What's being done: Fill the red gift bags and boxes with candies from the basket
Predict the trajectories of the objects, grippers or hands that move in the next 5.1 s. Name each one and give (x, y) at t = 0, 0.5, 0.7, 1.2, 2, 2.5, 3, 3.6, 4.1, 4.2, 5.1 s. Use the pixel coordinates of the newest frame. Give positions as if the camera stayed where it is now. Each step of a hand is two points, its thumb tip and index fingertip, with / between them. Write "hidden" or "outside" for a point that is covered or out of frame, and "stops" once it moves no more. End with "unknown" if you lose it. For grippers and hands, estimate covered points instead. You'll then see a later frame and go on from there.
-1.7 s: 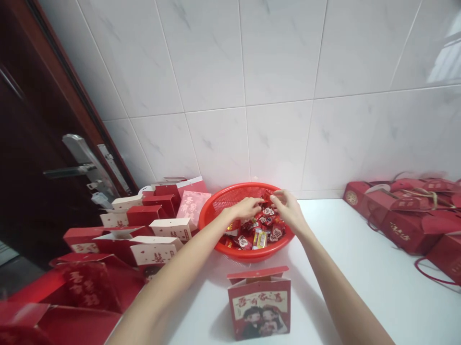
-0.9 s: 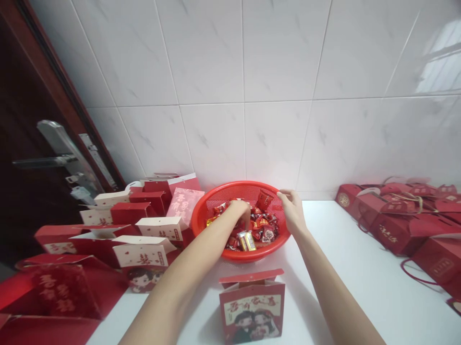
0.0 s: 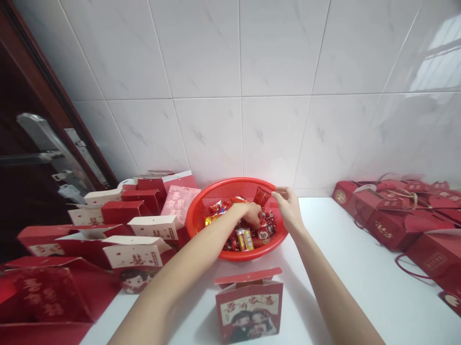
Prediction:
handful of red wrapped candies: hidden hidden (265, 207) (258, 193) (263, 191) (265, 193) (263, 196) (271, 195) stops
left hand: (257, 228)/(257, 224) (261, 227)/(270, 226) (261, 214)/(265, 215) (262, 196)/(254, 201) (248, 192)/(251, 193) (257, 197)/(249, 188) (255, 196)/(254, 192) (239, 213)/(239, 209) (246, 194)/(243, 197) (243, 191)/(242, 194) (263, 193)/(260, 194)
right hand: (273, 191)/(274, 190) (272, 192)/(274, 189) (272, 191)/(274, 189) (262, 196)/(261, 192) (269, 189)/(271, 191) (259, 196)/(262, 193) (260, 194)/(263, 199) (265, 193)/(266, 193) (264, 190)/(265, 192) (263, 190)/(265, 192) (262, 194)/(264, 192)

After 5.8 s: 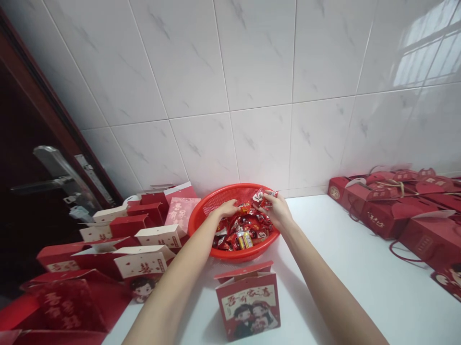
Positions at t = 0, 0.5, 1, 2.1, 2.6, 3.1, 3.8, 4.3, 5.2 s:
handful of red wrapped candies: (264, 197) (272, 196) (273, 195) (270, 195) (269, 194) (255, 193) (243, 203) (244, 205) (271, 203)
left hand: (241, 209)/(239, 202) (247, 223)/(245, 208) (246, 226)/(249, 205) (248, 215)/(252, 206) (240, 187)/(245, 184) (233, 201)/(231, 191) (228, 213)/(232, 204) (226, 209)/(234, 204) (241, 279)/(255, 279)
right hand: (261, 194)/(266, 191) (270, 189)/(275, 190) (270, 189)/(275, 190) (266, 192)/(270, 191) (262, 193)/(266, 190) (254, 192)/(254, 191) (234, 203)/(240, 198) (237, 204)/(242, 198) (257, 208)/(261, 198)

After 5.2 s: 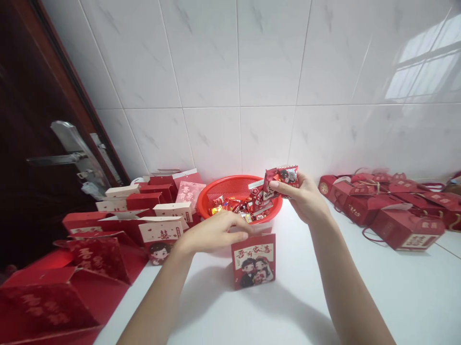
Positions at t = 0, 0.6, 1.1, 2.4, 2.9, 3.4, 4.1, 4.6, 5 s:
handful of red wrapped candies: (278, 180) (257, 206) (253, 220) (258, 218) (259, 214) hidden hidden hidden hidden
left hand: (250, 238)/(259, 240) (254, 259)/(250, 230) (253, 260)/(252, 228) (255, 258)/(258, 216) (256, 257)/(255, 222) (256, 258)/(255, 227) (249, 232)/(260, 210) (244, 238)/(258, 217) (240, 232)/(254, 222)
right hand: (269, 182)/(270, 178) (251, 218)/(252, 213) (257, 227)/(257, 226) (257, 228)/(252, 231) (256, 225)/(266, 224) (262, 231)/(260, 234) (262, 233)/(255, 215) (269, 232)/(266, 231) (272, 233)/(269, 230)

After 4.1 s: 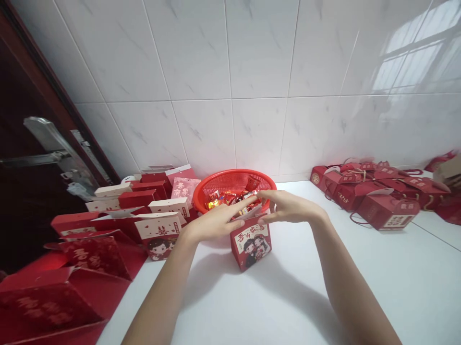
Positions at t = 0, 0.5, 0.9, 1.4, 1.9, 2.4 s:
red gift box with cartoon couple: (251, 241) (251, 242) (254, 243) (263, 246) (261, 245) (264, 248)
left hand: (246, 222)/(255, 201) (241, 228)/(254, 208) (237, 223)/(250, 212) (250, 222)/(253, 223) (256, 219)/(254, 219) (258, 220)/(254, 226)
right hand: (258, 222)/(251, 206) (264, 221)/(261, 221) (267, 222)/(264, 219) (273, 223)/(272, 217) (271, 221)/(270, 221) (273, 220)/(272, 222)

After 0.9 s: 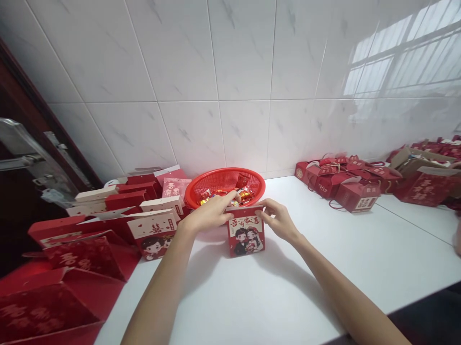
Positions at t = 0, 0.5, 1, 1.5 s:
red gift box with cartoon couple: (246, 231) (255, 233) stops
left hand: (230, 214)/(241, 204) (242, 212)/(245, 213) (247, 209)/(245, 210) (249, 210)/(246, 216)

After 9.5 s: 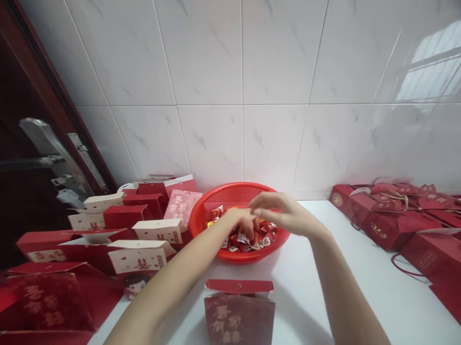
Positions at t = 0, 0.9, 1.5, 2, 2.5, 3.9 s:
red and gold wrapped candy: hidden hidden (260, 198) (273, 192) (272, 194) (268, 198)
left hand: (252, 241)/(258, 236) (254, 212)/(252, 208) (257, 206)/(258, 201) (271, 230)/(260, 229) (257, 212)/(252, 203) (258, 194)/(256, 202)
right hand: (255, 217)/(247, 222) (261, 210)/(258, 209) (263, 198)/(265, 195) (272, 188)/(277, 189) (271, 190)/(273, 189) (267, 189)/(267, 193)

